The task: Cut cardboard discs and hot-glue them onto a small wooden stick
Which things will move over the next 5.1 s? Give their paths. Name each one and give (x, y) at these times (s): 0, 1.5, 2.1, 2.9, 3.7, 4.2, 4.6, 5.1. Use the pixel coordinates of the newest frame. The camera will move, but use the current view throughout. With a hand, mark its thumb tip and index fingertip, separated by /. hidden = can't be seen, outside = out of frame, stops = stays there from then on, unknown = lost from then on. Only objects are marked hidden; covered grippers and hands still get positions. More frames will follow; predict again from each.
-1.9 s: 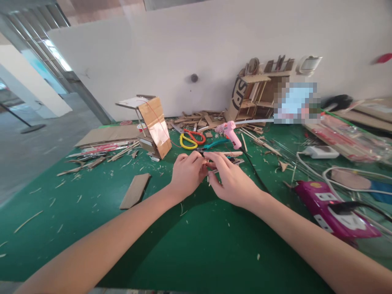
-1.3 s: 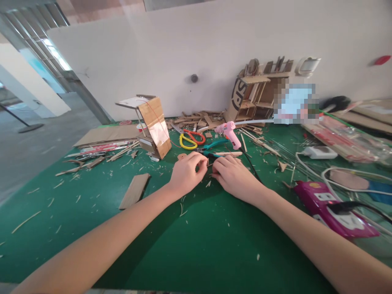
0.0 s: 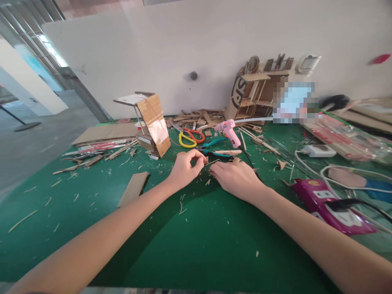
small wooden stick: (204, 166) (202, 164) (202, 164) (200, 169) (195, 169) stops
right hand: (217, 171)/(218, 173) (212, 169)/(216, 172) (212, 169)/(215, 170) (213, 172)/(214, 174) (210, 173)/(211, 174) (206, 173)/(211, 174) stops

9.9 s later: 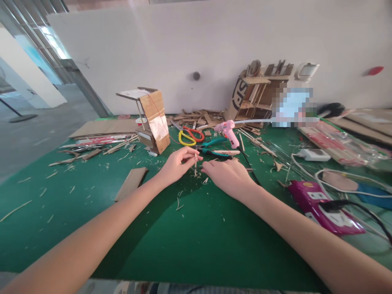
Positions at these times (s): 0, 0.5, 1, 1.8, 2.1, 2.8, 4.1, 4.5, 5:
right hand: (204, 171)/(210, 171) (206, 170)/(210, 168) (211, 166)/(218, 169) (207, 172)/(218, 174) (208, 170)/(219, 172) stops

